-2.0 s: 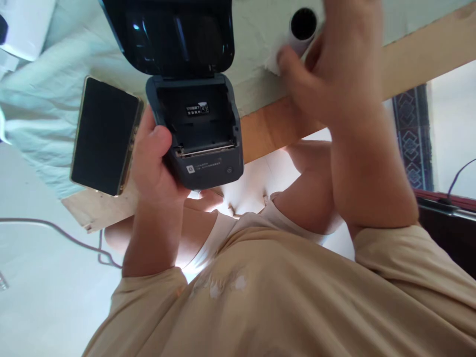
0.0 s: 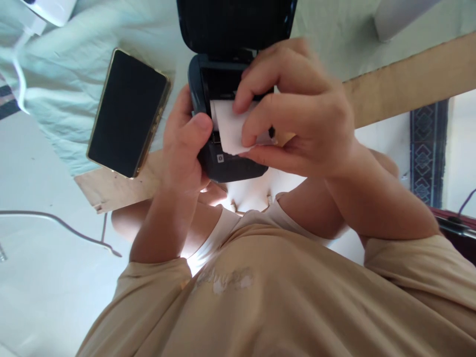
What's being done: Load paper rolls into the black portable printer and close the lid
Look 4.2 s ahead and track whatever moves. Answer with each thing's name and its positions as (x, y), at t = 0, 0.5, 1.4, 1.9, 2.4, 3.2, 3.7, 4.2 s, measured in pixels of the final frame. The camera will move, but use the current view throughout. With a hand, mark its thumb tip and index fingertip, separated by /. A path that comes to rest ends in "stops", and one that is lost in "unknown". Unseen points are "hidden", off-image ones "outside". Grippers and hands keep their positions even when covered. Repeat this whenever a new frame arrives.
black portable printer: (227, 111) (234, 110) (237, 113) (230, 103) (229, 111) (235, 114) (237, 114) (237, 99)
white paper roll with wide black core: (238, 121) (241, 123) (241, 137) (241, 143) (243, 162) (241, 163) (243, 164) (243, 153)
left hand: (204, 114)/(219, 100) (237, 155)/(212, 59) unknown
right hand: (244, 149)/(245, 142) (250, 146)/(244, 107) (334, 144)/(269, 73) (277, 117)/(269, 109) (263, 143)/(244, 41) (258, 139)/(236, 54) (258, 138)/(237, 48) (273, 151)/(255, 20)

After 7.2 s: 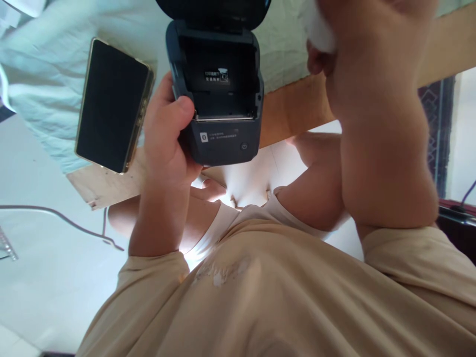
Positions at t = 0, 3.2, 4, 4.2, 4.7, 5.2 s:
white paper roll with wide black core: (320, 25) outside stops
white paper roll with narrow core: hidden hidden (220, 99) (214, 101) (223, 106) (225, 110)
left hand: (188, 97)/(202, 75) (185, 104)/(201, 74) (187, 97)/(202, 87) (207, 113)/(207, 102) (218, 131)/(202, 81) (217, 133)/(199, 75)

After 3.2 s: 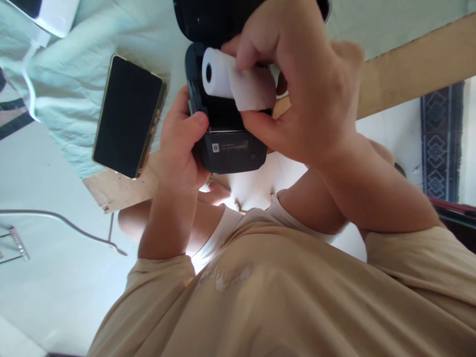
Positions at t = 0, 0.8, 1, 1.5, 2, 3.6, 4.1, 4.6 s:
white paper roll with narrow core: hidden (229, 109) (224, 111) (233, 115) (235, 118) (234, 159) (234, 157) (235, 152)
left hand: (202, 115)/(214, 85) (203, 109)/(215, 97) (222, 124)/(219, 111) (231, 140)/(215, 92) (229, 141)/(212, 86) (210, 140)/(204, 75) (215, 129)/(208, 80) unknown

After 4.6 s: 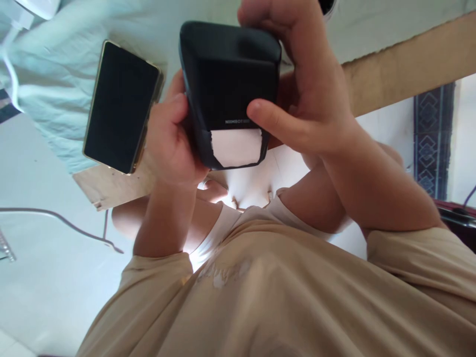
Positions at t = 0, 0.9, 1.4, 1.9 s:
white paper roll with narrow core: (236, 146) (232, 145) (236, 101) (236, 98)
right hand: (260, 105)/(241, 10) (257, 134)/(235, 16) (293, 4)/(272, 49) unknown

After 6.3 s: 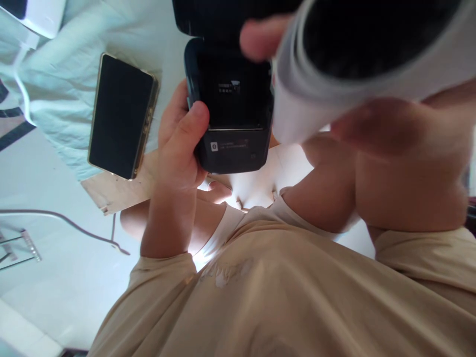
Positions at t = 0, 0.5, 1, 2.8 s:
white paper roll with wide black core: hidden (241, 63) (228, 84) (233, 112)

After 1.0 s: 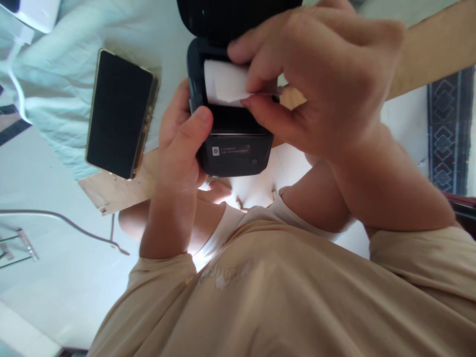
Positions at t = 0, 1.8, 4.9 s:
black portable printer: (231, 107) (227, 104) (222, 96)
white paper roll with wide black core: (231, 82) (235, 112) (229, 97)
left hand: (201, 106)/(213, 77) (234, 153)/(193, 55) (183, 80)/(213, 74)
right hand: (266, 88)/(246, 83) (297, 62)/outside unknown

